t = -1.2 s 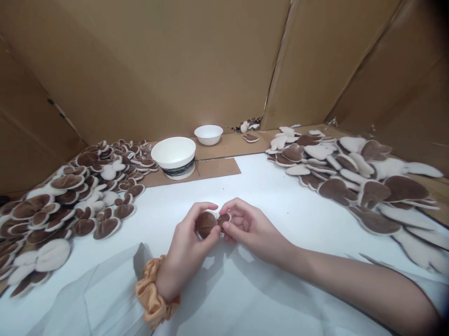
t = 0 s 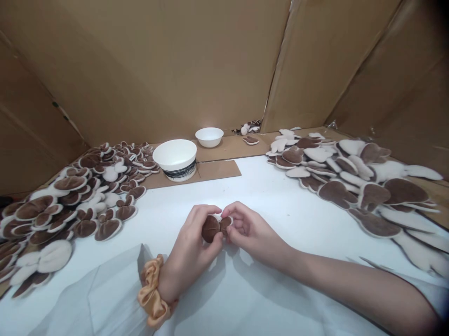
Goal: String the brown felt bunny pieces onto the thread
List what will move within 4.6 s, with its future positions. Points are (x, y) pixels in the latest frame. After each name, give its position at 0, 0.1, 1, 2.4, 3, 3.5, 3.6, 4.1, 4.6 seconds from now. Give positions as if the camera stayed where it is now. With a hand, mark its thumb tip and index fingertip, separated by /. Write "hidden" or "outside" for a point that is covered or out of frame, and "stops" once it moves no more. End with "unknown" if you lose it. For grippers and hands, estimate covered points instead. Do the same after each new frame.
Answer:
brown felt bunny piece: (215, 228) (216, 227) (222, 222) (222, 224) (222, 221) (220, 223) (220, 223) (218, 224) (219, 220)
left hand: (216, 233)/(222, 214) (216, 233)/(221, 219) (218, 223)/(220, 220) (216, 221)/(217, 218) (215, 218)/(217, 213) (219, 221)/(215, 211) (218, 221)/(214, 212) (211, 220)/(209, 205) (211, 217)/(209, 202)
right hand: (228, 228)/(225, 220) (228, 228)/(225, 218) (222, 223)/(222, 220) (224, 226)/(222, 221) (223, 223)/(224, 223) (221, 219)/(226, 217) (221, 222)/(227, 218) (221, 226)/(229, 221) (222, 218)/(231, 218)

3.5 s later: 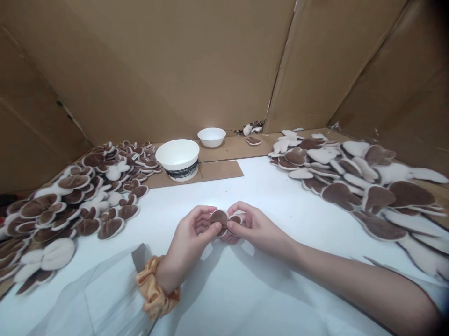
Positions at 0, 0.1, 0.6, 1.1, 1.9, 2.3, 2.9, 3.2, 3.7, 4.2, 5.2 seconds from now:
brown felt bunny piece: (222, 223) (222, 223) (221, 225) (222, 221) (225, 217) (223, 220) (223, 222) (222, 222) (219, 220) (216, 224) (219, 233)
left hand: (221, 222)/(218, 212) (220, 221)/(217, 212) (214, 220)/(212, 206) (213, 218)/(211, 203) (220, 221)/(215, 205) (221, 223)/(212, 204) (220, 225)/(214, 211) (220, 224)/(213, 211) (220, 224)/(210, 205) (219, 227)/(219, 208) (217, 232)/(220, 217)
right hand: (224, 220)/(229, 217) (223, 222)/(230, 218) (224, 227)/(231, 222) (225, 219)/(233, 219) (233, 212)/(235, 212) (228, 227)/(232, 215) (226, 229)/(230, 217) (228, 230)/(231, 217) (224, 235)/(229, 212) (225, 220)/(224, 224) (224, 234)/(225, 239)

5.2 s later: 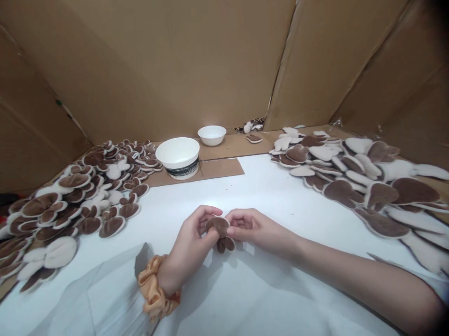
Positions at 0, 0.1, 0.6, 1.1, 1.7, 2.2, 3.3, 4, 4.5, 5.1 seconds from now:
brown felt bunny piece: (220, 231) (221, 232) (217, 226) (218, 228) (220, 227) (221, 220) (226, 220) (228, 219) (229, 217) (226, 221)
left hand: (218, 230)/(221, 215) (219, 231)/(220, 214) (214, 224)/(213, 210) (212, 221)/(212, 210) (216, 223)/(213, 207) (217, 222)/(216, 204) (219, 220)/(218, 204) (220, 221)/(221, 207) (220, 220)/(219, 212) (212, 218)/(214, 221)
right hand: (225, 232)/(226, 237) (226, 231)/(228, 238) (225, 230)/(223, 225) (225, 237)/(226, 231) (223, 239)/(225, 227) (227, 224)/(228, 217) (228, 221)/(232, 213) (227, 221)/(235, 212) (228, 214)/(234, 209) (226, 220)/(234, 213)

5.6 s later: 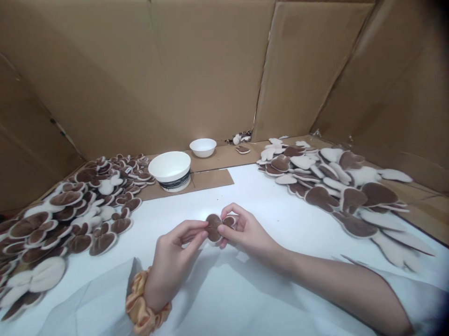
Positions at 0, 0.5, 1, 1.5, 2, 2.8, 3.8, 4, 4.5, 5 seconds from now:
brown felt bunny piece: (217, 227) (215, 230) (214, 229) (209, 227) (208, 229) (205, 242) (208, 246) (208, 246) (210, 239) (210, 236)
left hand: (206, 232)/(207, 226) (202, 230)/(205, 232) (207, 232)/(204, 214) (205, 228)/(203, 211) (208, 230)/(207, 215) (210, 243)/(211, 226) (209, 233)/(205, 238) (209, 230)/(207, 234) (214, 233)/(213, 235) (209, 228)/(212, 233)
right hand: (216, 227)/(223, 220) (214, 230)/(223, 224) (215, 230)/(220, 223) (219, 231)/(215, 216) (218, 233)/(213, 216) (214, 240)/(218, 234) (216, 235)/(217, 235) (216, 235)/(219, 235) (216, 231)/(218, 221) (216, 232)/(217, 230)

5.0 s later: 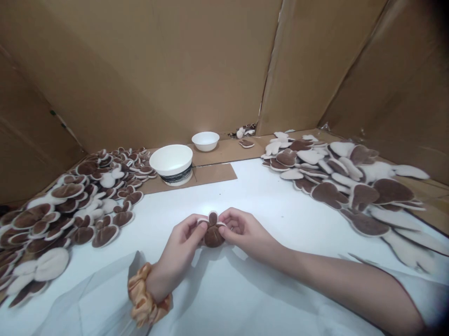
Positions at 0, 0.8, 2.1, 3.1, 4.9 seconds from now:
left hand: (211, 222)/(214, 227) (214, 231)/(214, 230) (206, 227)/(210, 220) (21, 201)/(27, 197) unknown
right hand: (218, 227)/(219, 225) (219, 237)/(215, 228) (220, 225)/(223, 231) (221, 221)/(222, 236) (293, 174)/(289, 174)

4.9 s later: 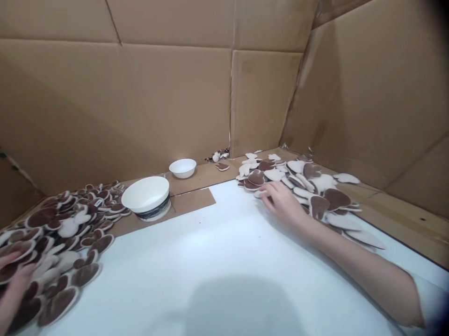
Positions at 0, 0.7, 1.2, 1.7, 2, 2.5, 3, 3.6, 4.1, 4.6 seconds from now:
brown felt bunny piece: hidden (288, 207) (246, 241) (225, 235) (228, 235) (226, 233) (224, 233) (224, 240) (229, 240) (231, 242)
right hand: (262, 195)/(260, 195) (286, 214)/(288, 207) (251, 238)/(244, 231) (224, 238)/(228, 233) (226, 240)/(230, 235) (229, 240)/(230, 230) (228, 242)/(226, 226) (226, 244)/(229, 237) stops

